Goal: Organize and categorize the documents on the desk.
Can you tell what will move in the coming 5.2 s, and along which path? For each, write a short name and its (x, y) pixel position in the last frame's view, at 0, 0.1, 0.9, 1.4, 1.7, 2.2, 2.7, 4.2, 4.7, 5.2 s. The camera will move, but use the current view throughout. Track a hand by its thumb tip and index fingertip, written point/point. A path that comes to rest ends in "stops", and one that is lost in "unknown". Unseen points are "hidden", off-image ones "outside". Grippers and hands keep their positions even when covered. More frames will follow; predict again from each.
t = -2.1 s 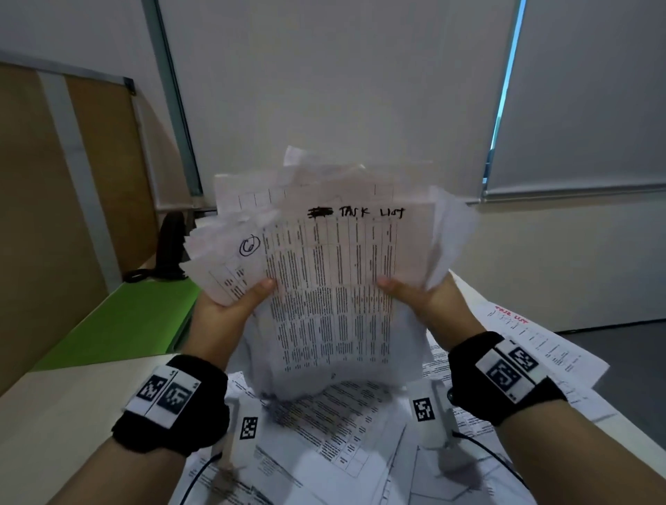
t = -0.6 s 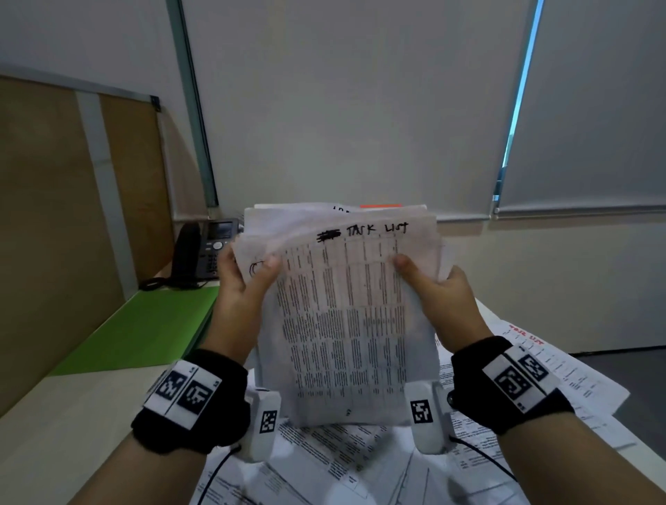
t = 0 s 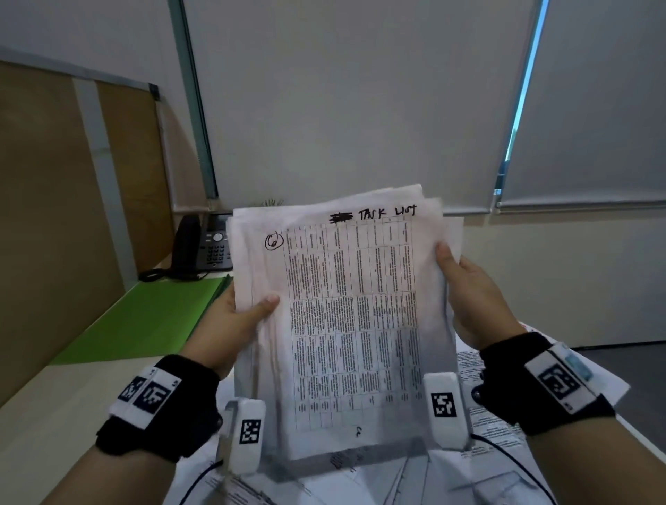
thick stack of printed papers: (346, 328) (346, 346) (343, 383) (341, 398) (333, 402) (309, 434) (322, 427) (313, 302) (318, 302) (320, 309)
single printed table sheet: hidden hidden hidden (406, 263) (460, 264) (352, 374) (323, 383) hidden hidden hidden
left hand: (274, 298)/(273, 281) (275, 312)/(273, 296) (291, 360)/(273, 346) (289, 388)/(269, 364) (276, 388)/(257, 359) (278, 355)/(257, 354) (284, 371)/(269, 355) (259, 270)/(222, 247) (270, 294)/(253, 270) (278, 322)/(261, 300)
right hand: (438, 242)/(417, 248) (433, 253)/(413, 262) (423, 280)/(412, 284) (478, 270)/(486, 256) (524, 296)/(573, 251) (424, 358)/(420, 329) (367, 381)/(379, 395) (364, 269)/(410, 229) (374, 283)/(386, 268) (366, 315)/(381, 298)

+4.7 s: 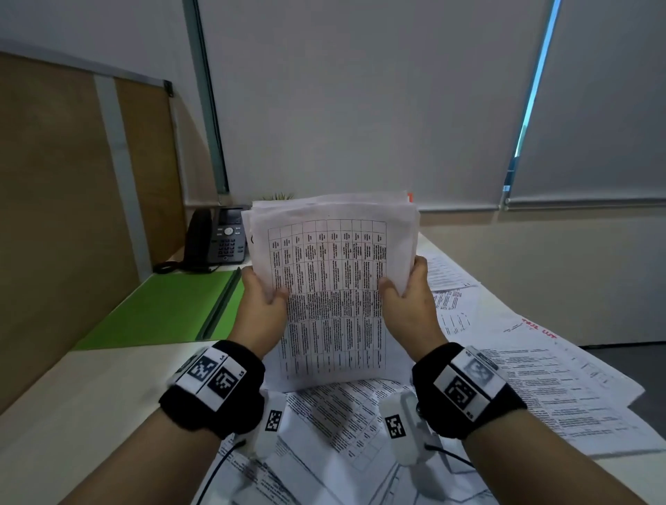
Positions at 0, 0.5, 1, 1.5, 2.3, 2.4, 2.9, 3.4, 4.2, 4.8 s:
thick stack of printed papers: (331, 292) (332, 298) (329, 297) (380, 284) (427, 277) (449, 269) (401, 263) (325, 351) (315, 329) (320, 286)
printed table sheets: (338, 422) (338, 422) (338, 422) (338, 422) (270, 339) (263, 324) (297, 314) (311, 337) hidden hidden
left hand: (285, 283)/(268, 260) (292, 310)/(276, 289) (290, 320)/(274, 297) (266, 363)/(247, 348) (230, 310)/(226, 282) (221, 292)/(224, 271) (250, 255)/(248, 254) (262, 285)/(264, 278) (258, 301)/(213, 305) (270, 261)/(224, 242)
right hand: (385, 273)/(397, 259) (378, 305)/(391, 289) (383, 312)/(388, 289) (424, 300)/(426, 281) (469, 301)/(471, 288) (490, 299)/(492, 285) (414, 306)/(409, 287) (381, 290)/(353, 310) (365, 333)/(369, 310) (356, 291)/(372, 267)

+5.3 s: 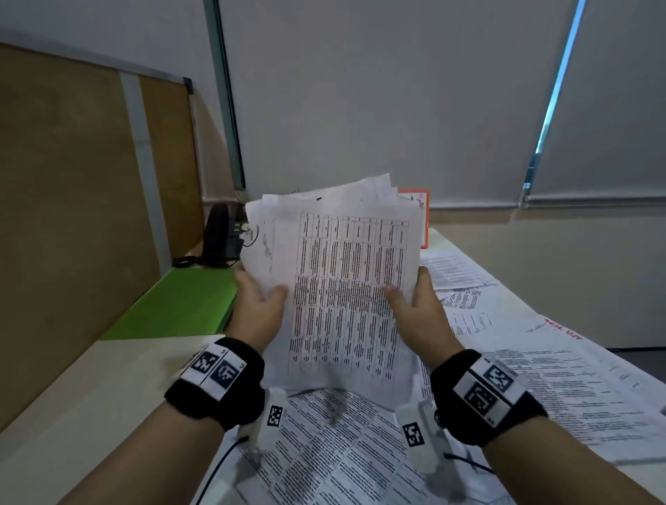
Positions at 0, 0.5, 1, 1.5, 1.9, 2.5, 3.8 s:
thick stack of printed papers: (338, 292) (342, 289) (348, 287) (354, 287) (350, 291) (347, 296) (218, 255)
bunch of printed table sheets: (333, 450) (333, 450) (333, 450) (333, 450) (333, 450) (333, 450) (313, 436)
left hand: (283, 285)/(252, 257) (287, 293)/(238, 249) (274, 274)/(227, 211) (252, 252)/(252, 231) (262, 239)/(260, 242) (282, 282)/(252, 241) (195, 298)/(187, 287)
right hand: (386, 280)/(393, 263) (389, 287)/(412, 261) (412, 257)/(427, 233) (434, 250)/(435, 244) (403, 256)/(420, 239) (397, 268)/(425, 244) (356, 427)/(369, 379)

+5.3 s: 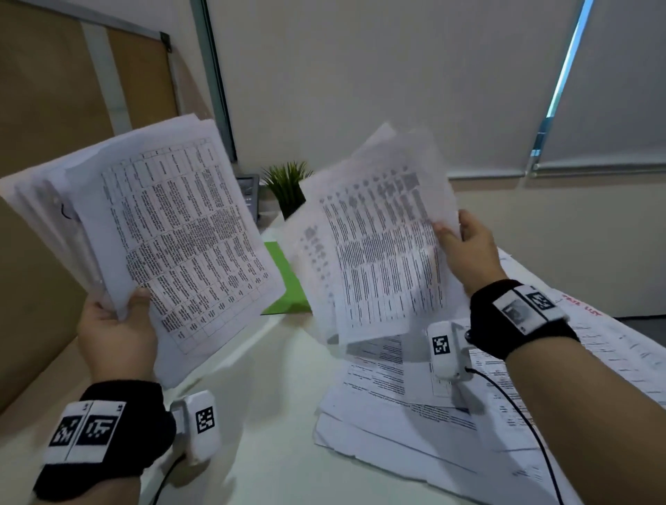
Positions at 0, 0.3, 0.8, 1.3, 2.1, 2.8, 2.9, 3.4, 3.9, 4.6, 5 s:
thick stack of printed papers: (166, 242) (171, 254) (292, 346) (295, 334) (265, 309) (342, 256) (341, 261) (342, 271) (343, 273) (334, 255) (330, 246)
bunch of printed table sheets: (375, 242) (359, 238) (356, 282) (371, 254) (343, 310) hidden hidden hidden hidden hidden hidden
printed sheets with red TASK LIST heading: (609, 349) (609, 349) (609, 349) (609, 349) (609, 349) (609, 349) (609, 349) (609, 349) (609, 349) (609, 349) (581, 345)
left hand: (145, 282)/(134, 277) (169, 287)/(158, 275) (268, 315)/(279, 295) (266, 311)/(264, 280) (262, 317)/(261, 285) (308, 273)/(273, 241) (299, 265)/(257, 242) (286, 270)/(269, 241) (290, 286)/(277, 259) (299, 263)/(291, 240) (306, 258)/(298, 236)
right hand: (437, 221)/(433, 215) (437, 212)/(434, 199) (407, 221)/(417, 210) (432, 234)/(427, 232) (397, 278)/(404, 274) (398, 242)/(426, 221) (399, 243)/(431, 219) (407, 248)/(420, 237) (403, 280)/(412, 259) (502, 355)/(472, 312) (474, 317)/(486, 312)

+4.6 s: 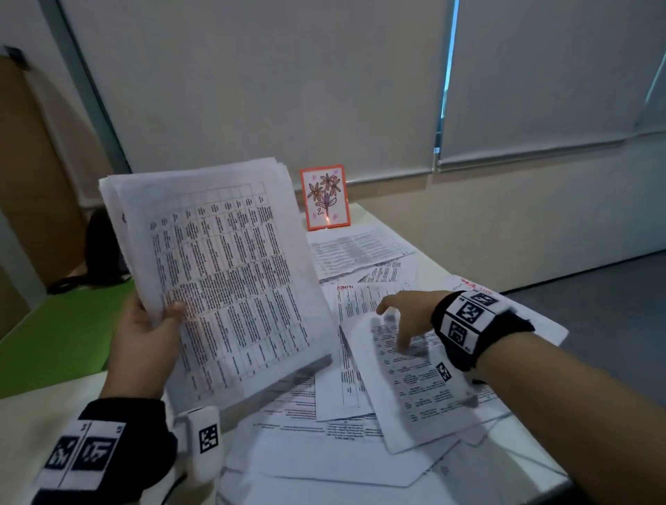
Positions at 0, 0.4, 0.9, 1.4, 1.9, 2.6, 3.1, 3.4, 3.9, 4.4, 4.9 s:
thick stack of printed papers: (224, 281) (221, 271) (200, 284) (204, 289) (178, 285) (261, 284) (252, 289) (256, 285) (260, 291) (252, 304) (254, 298)
printed sheets with red TASK LIST heading: (427, 373) (417, 343) (368, 295) (361, 341) (356, 222) (201, 279) hidden hidden hidden hidden hidden
left hand: (181, 296)/(169, 273) (192, 289)/(181, 266) (173, 300)/(161, 281) (171, 304)/(159, 284) (151, 307)/(136, 287) (151, 281)/(215, 269) (200, 299)/(156, 262) (195, 280)/(166, 267) (199, 291)/(173, 274) (202, 293)/(125, 238) (209, 323)/(191, 304)
right hand: (405, 352)/(378, 313) (381, 317)/(392, 311) (407, 246)/(417, 243) (395, 330)/(422, 313) (415, 219)/(416, 214) (316, 244)/(323, 231) (314, 254)/(354, 216) (316, 259)/(331, 246) (318, 270)/(335, 259) (315, 289)/(330, 277) (316, 313)/(322, 287)

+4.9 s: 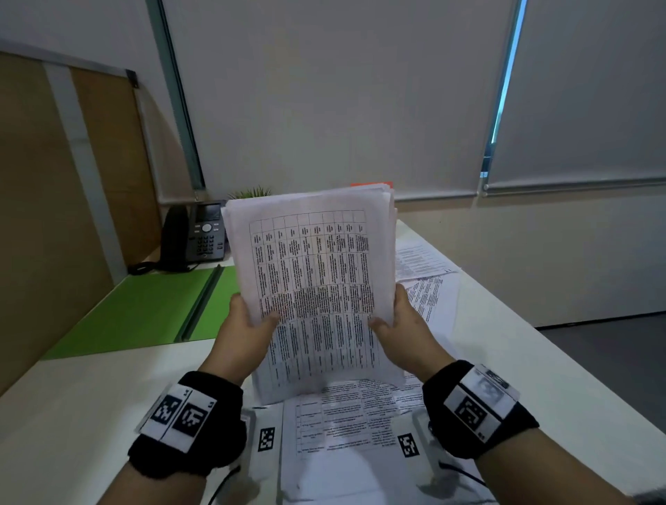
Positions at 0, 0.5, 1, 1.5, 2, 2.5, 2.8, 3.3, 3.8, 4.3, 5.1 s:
thick stack of printed papers: (315, 292) (244, 259) (233, 264) (202, 262) (317, 291) (323, 289) (317, 287) (315, 294) (322, 284) (325, 295) (318, 294)
printed sheets with black ADMIN heading: (349, 437) (349, 437) (338, 400) (354, 273) (328, 284) hidden hidden hidden hidden hidden hidden
left hand: (277, 308)/(263, 291) (203, 283)/(192, 265) (199, 290)/(184, 271) (177, 293)/(167, 275) (254, 288)/(267, 282) (267, 286)/(222, 263) (244, 273)/(247, 277) (268, 308)/(257, 302) (269, 309)/(258, 285) (278, 296)/(271, 277) (287, 301)/(283, 296)
right hand: (369, 311)/(375, 289) (360, 373)/(351, 335) (354, 383)/(358, 361) (407, 257)/(410, 247) (363, 265)/(385, 256) (390, 261)/(406, 245) (367, 281)/(380, 269) (367, 290)/(376, 275) (379, 296)/(389, 275) (373, 297)/(379, 277) (376, 265)/(392, 276)

